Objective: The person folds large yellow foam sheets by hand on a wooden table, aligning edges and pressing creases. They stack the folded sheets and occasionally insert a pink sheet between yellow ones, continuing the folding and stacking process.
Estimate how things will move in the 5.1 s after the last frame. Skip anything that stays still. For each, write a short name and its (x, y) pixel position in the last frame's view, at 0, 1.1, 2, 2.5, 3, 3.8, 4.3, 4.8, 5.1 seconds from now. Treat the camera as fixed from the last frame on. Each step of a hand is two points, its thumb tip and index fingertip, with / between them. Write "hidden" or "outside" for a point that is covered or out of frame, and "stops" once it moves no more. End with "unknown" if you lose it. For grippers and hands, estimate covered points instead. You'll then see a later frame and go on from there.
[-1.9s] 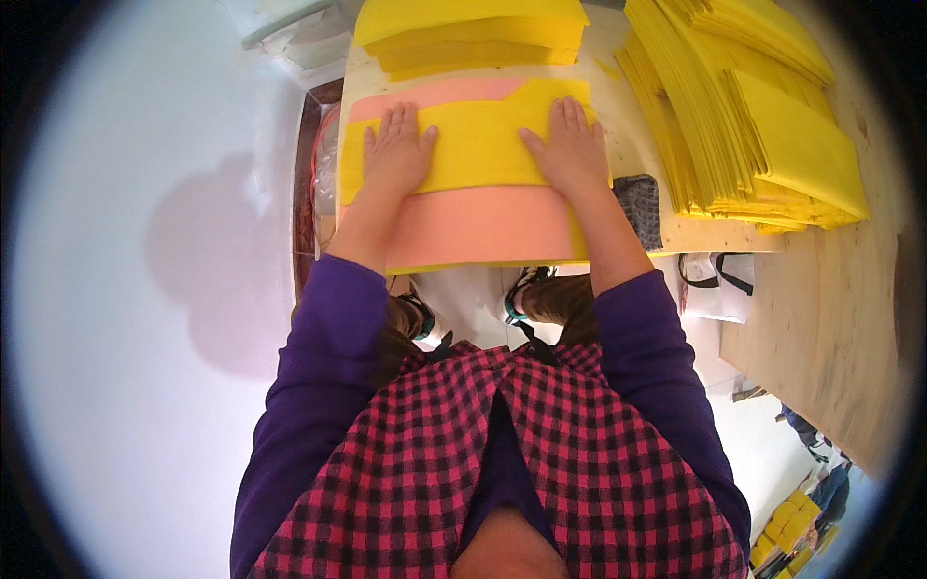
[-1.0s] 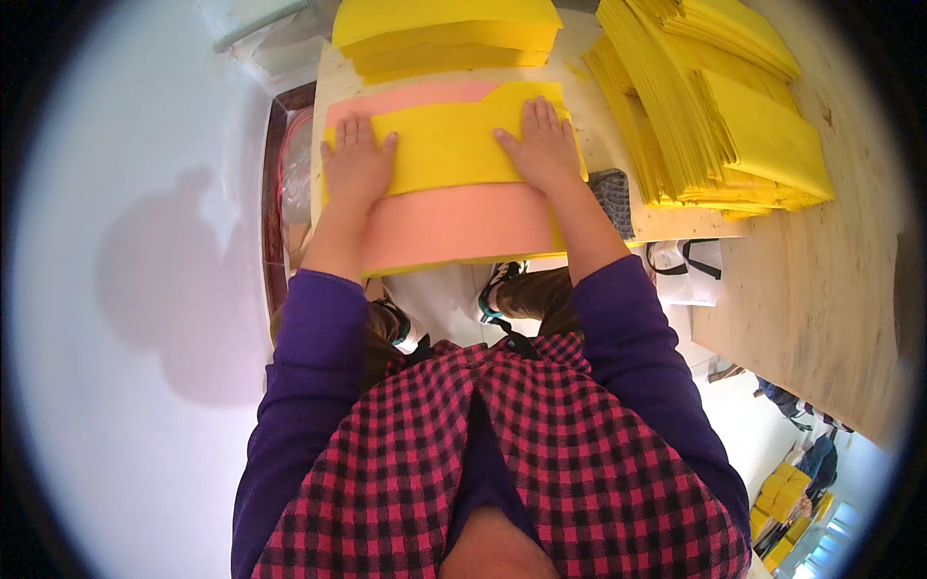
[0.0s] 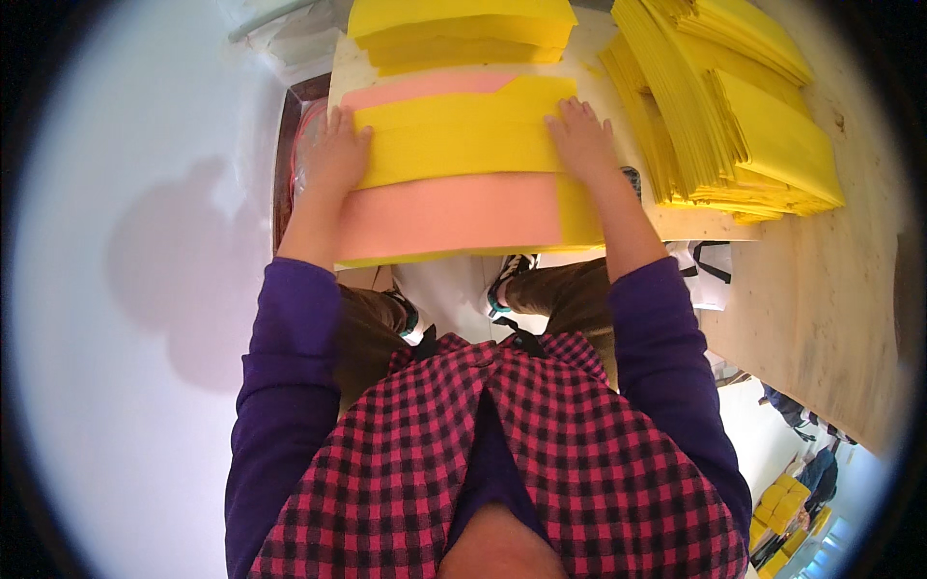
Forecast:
folded yellow foam sheet: (461, 133) (439, 120) (497, 225) (786, 95) (776, 122) (770, 135) stops
left hand: (367, 131)/(344, 108) (355, 149)/(395, 144) (366, 203)/(362, 170) (738, 29)/outside (762, 113)/(755, 102) (742, 139)/(734, 138) (741, 146)/(726, 154) (741, 153)/(726, 160) (739, 154)/(726, 160)
right hand: (547, 121)/(566, 100) (587, 123)/(588, 101) (652, 311)/(649, 302) (862, 244)/(866, 231) (831, 182)/(831, 170) (825, 190)/(823, 178) stops

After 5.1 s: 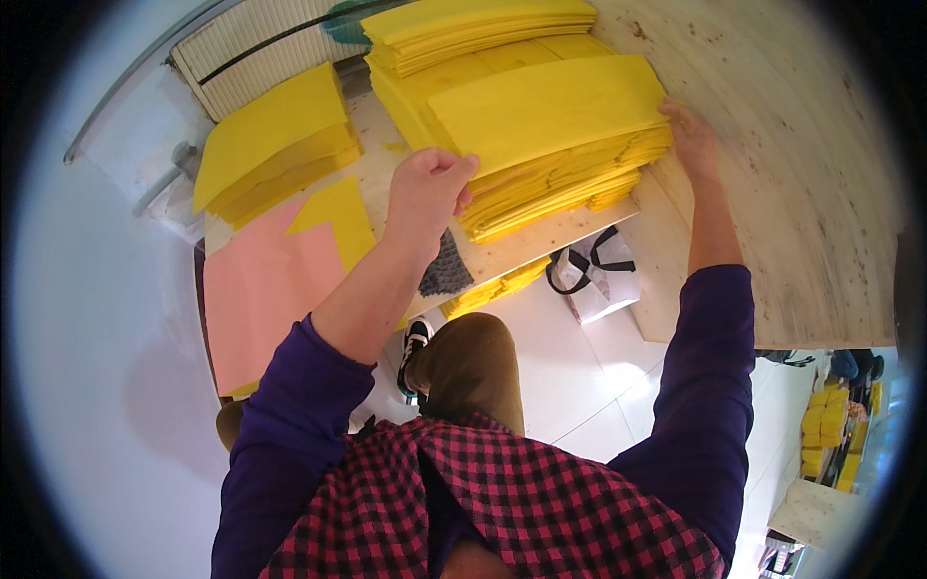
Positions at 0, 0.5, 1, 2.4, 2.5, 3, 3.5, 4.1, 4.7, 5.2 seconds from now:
pink sheet with notched corner: (275, 287) (275, 287) (275, 287) (275, 287) (275, 287) (275, 287) (275, 287) (275, 287) (265, 297) (260, 299)
left hand: (475, 158)/(468, 174) (471, 160)/(462, 175) (445, 144)/(433, 125) (454, 144)/(441, 118) (465, 121)/(452, 94) (532, 128)/(497, 91) (415, 117)/(385, 82) (217, 354)/(214, 341) (243, 303)/(244, 295) (224, 310)/(225, 303)
right hand: (673, 120)/(663, 106) (687, 121)/(687, 105) (688, 124)/(689, 114) (671, 99)/(670, 85) (642, 79)/(640, 62) (557, 94)/(561, 69) (595, 61)/(602, 46) (424, 280)/(414, 257) (348, 243)/(349, 233) (353, 234)/(354, 222)

